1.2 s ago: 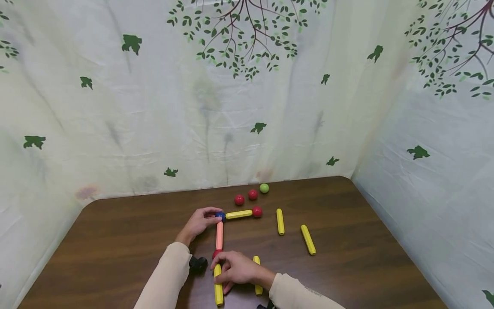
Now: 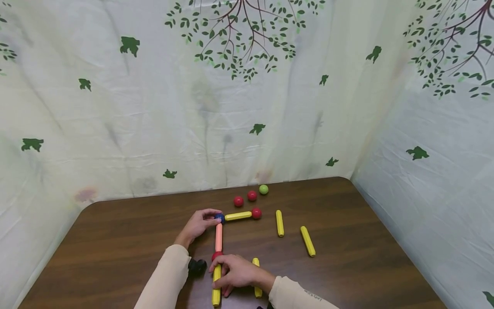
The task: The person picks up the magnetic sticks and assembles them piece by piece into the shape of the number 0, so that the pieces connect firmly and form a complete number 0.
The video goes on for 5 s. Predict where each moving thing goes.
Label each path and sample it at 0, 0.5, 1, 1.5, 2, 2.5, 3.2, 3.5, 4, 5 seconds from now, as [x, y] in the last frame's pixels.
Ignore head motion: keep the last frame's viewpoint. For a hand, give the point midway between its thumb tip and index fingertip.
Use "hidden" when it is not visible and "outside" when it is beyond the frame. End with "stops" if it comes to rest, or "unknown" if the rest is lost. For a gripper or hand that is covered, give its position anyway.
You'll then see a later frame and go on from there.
green magnetic ball: [263, 190] [263, 190] [263, 190] [263, 190] [262, 189] [263, 190] [266, 191] [264, 194] [262, 211] [233, 254]
right hand: [204, 280] [208, 273] [222, 242] [248, 204] [256, 190] [254, 191] [256, 191] [256, 194] [253, 210] [225, 254]

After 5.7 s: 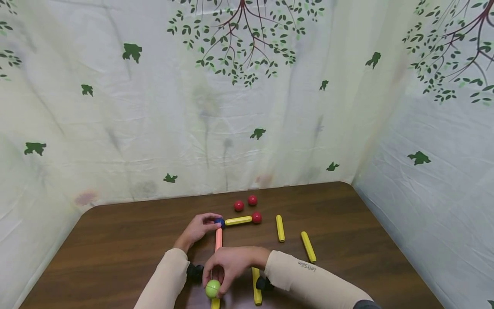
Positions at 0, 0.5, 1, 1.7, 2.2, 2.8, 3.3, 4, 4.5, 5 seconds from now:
green magnetic ball: [213, 288] [207, 308] hidden hidden hidden hidden hidden hidden hidden hidden
right hand: [205, 289] outside outside outside outside outside outside outside outside [219, 303]

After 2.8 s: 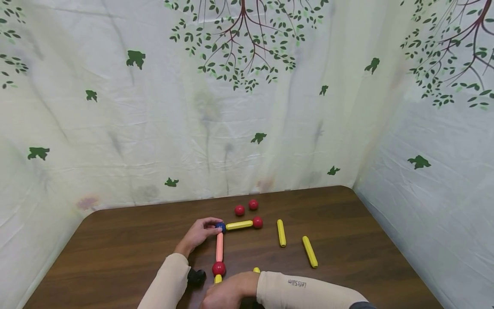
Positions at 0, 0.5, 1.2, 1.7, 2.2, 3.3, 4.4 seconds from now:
yellow magnetic stick: [256, 270] [256, 270] [256, 270] [256, 270] [256, 270] [269, 292] [270, 302]
right hand: outside outside outside outside [220, 307] [254, 296] [256, 301]

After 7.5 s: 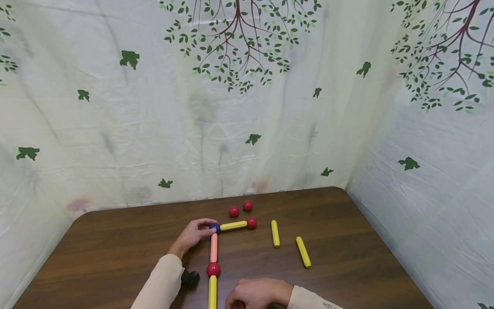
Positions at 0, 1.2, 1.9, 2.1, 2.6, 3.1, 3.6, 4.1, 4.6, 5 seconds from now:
right hand: outside [238, 206] stops

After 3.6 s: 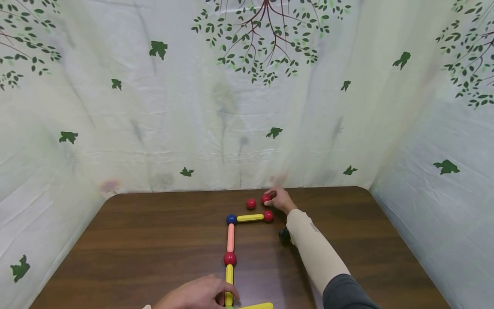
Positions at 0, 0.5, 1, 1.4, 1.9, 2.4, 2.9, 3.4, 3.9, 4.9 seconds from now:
red magnetic ball: [266, 199] [266, 199] [266, 199] [267, 199] [274, 195] [282, 214] [283, 262] [284, 292] [282, 301] [279, 306]
right hand: [257, 199] [257, 199] [258, 200] [258, 200] [266, 196] [272, 213] [275, 261] [277, 293] [275, 301] [272, 306]

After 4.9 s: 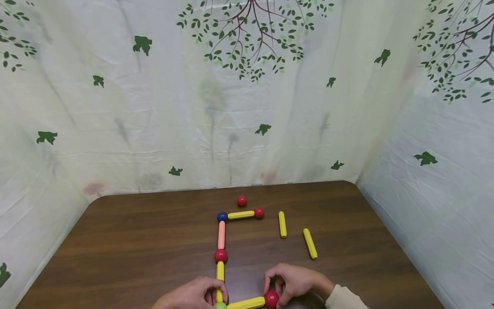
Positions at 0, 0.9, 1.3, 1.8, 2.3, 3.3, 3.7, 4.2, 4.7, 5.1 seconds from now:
yellow magnetic stick: [283, 224] [283, 224] [283, 224] [282, 224] [283, 224] [276, 237] [270, 248] [267, 259] [268, 268] [268, 269]
right hand: [265, 299] [263, 275] [270, 230] [271, 216] [270, 218] [265, 230] [259, 239] [254, 251] [255, 259] [255, 261]

